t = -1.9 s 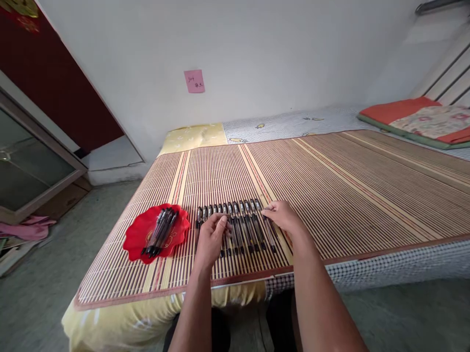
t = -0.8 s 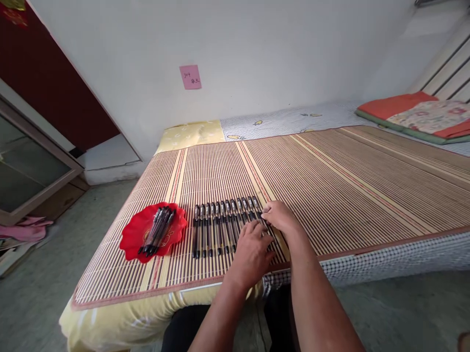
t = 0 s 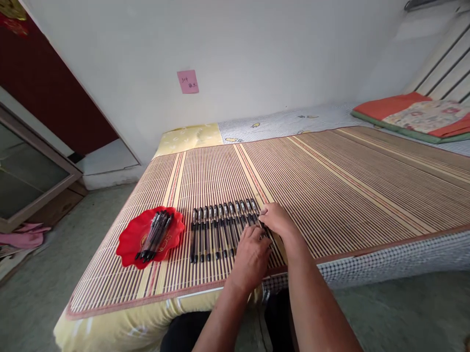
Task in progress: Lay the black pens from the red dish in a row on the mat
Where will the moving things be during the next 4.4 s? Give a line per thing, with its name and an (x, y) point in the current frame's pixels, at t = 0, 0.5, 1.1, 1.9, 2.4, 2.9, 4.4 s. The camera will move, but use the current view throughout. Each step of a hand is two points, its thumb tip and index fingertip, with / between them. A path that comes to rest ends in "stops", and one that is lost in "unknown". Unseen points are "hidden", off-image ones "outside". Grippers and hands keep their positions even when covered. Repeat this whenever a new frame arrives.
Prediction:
black pen: hidden hidden hidden hidden hidden (155, 226) (258, 208)
clear and black pen cap: hidden hidden hidden hidden hidden (156, 214) (269, 195)
left hand: (270, 249)/(275, 246) (219, 220)/(222, 218) (203, 217)/(205, 215) outside (152, 243)/(149, 241) (166, 237)/(159, 244) (260, 217)/(254, 224)
right hand: (260, 218)/(261, 220) (261, 217)/(261, 220) (262, 217)/(265, 224) outside (233, 345)/outside (239, 338)/(247, 346) (266, 193)/(267, 195)

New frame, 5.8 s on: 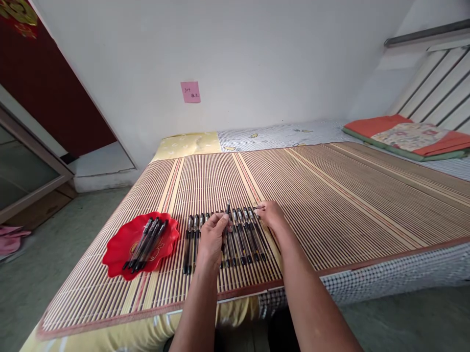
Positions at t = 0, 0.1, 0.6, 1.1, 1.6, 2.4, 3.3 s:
black pen: (227, 219) (227, 219) (228, 220) (232, 220) (235, 217) (237, 218) (224, 222)
left hand: (231, 214)/(228, 221) (232, 215)/(228, 222) (234, 215)/(230, 222) (236, 219)/(230, 220) (244, 219)/(233, 217) (244, 218)/(236, 223) (237, 219)/(233, 226)
right hand: (255, 211)/(254, 210) (255, 210)/(254, 210) (256, 210)/(255, 209) (232, 206)/(234, 208) (237, 203)/(239, 206) (238, 205)/(240, 208) (269, 189)/(268, 187)

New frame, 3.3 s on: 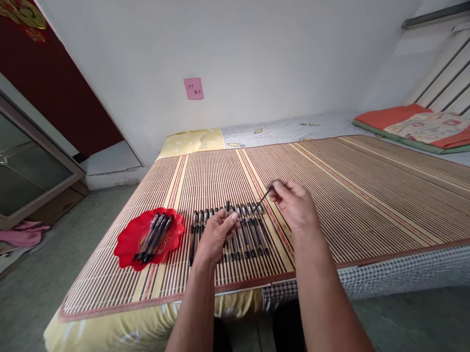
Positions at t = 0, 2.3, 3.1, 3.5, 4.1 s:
black pen: (228, 216) (272, 236) stops
left hand: (240, 213)/(236, 220) (225, 206)/(228, 210) (230, 207)/(230, 213) (231, 207)/(230, 213) (270, 242)/(266, 229)
right hand: (273, 184)/(272, 182) (265, 219)/(272, 223) (270, 225)/(270, 227) stops

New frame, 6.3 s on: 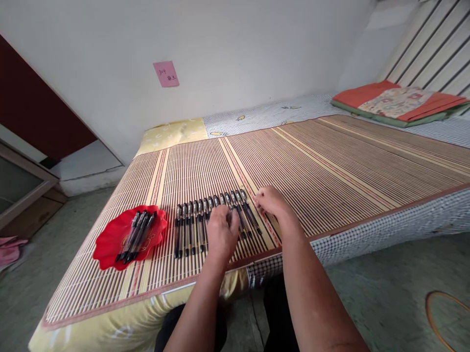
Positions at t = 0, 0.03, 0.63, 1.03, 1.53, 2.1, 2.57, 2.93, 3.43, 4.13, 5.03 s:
black pen: hidden hidden hidden hidden hidden (147, 220) (217, 206) (226, 202) (213, 214) stops
clear and black pen cap: hidden hidden hidden hidden hidden (151, 206) (221, 191) (234, 186) (259, 175) (256, 184) (250, 192)
left hand: (232, 211)/(230, 223) (228, 211)/(226, 224) (183, 211)/(181, 214) (151, 232)/(145, 235) (149, 232)/(145, 235) (148, 224)/(146, 225) (220, 206)/(218, 207) (232, 204)/(227, 214) (217, 202)/(215, 209) stops

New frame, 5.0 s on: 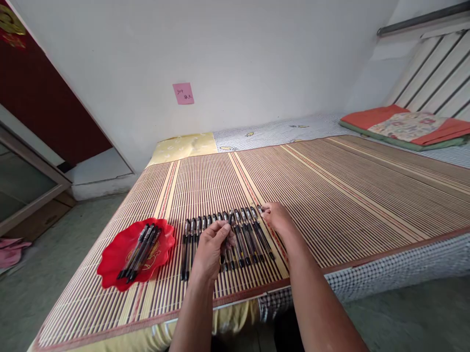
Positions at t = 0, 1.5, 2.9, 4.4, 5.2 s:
black pen: (226, 233) (234, 230) (237, 231) (229, 227) (276, 231)
left hand: (232, 223)/(229, 228) (237, 224)/(237, 236) (237, 226)/(242, 238) (234, 220)/(235, 241) (221, 218)/(222, 221)
right hand: (262, 214)/(259, 210) (237, 210)/(237, 211) (246, 203)/(246, 200) (226, 214)/(231, 214) (264, 210)/(269, 213)

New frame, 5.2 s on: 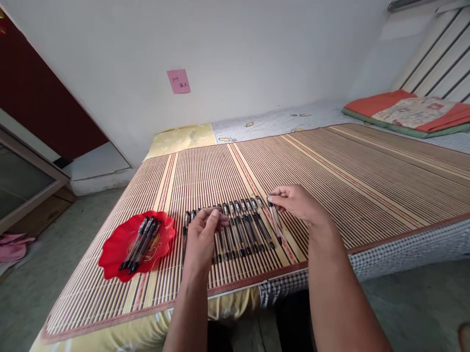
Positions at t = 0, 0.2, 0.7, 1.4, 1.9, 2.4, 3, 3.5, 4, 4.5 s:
black pen: (276, 221) (276, 231) stops
left hand: (221, 209)/(222, 212) (218, 209)/(218, 212) (224, 212)/(224, 216) (230, 213)/(229, 218) (233, 216)/(232, 222) (240, 219)/(240, 222) (301, 264)/(297, 249) (297, 264)/(295, 249) (301, 265)/(297, 252) (329, 302)/(321, 294)
right hand: (264, 200)/(269, 203) (263, 211)/(275, 214) (267, 213)/(272, 218) (270, 218)/(271, 220) (267, 220)/(272, 220) (266, 219)/(272, 219) (267, 216)/(270, 220) (268, 219)/(271, 222) (270, 216)/(273, 223) (275, 201)/(276, 209)

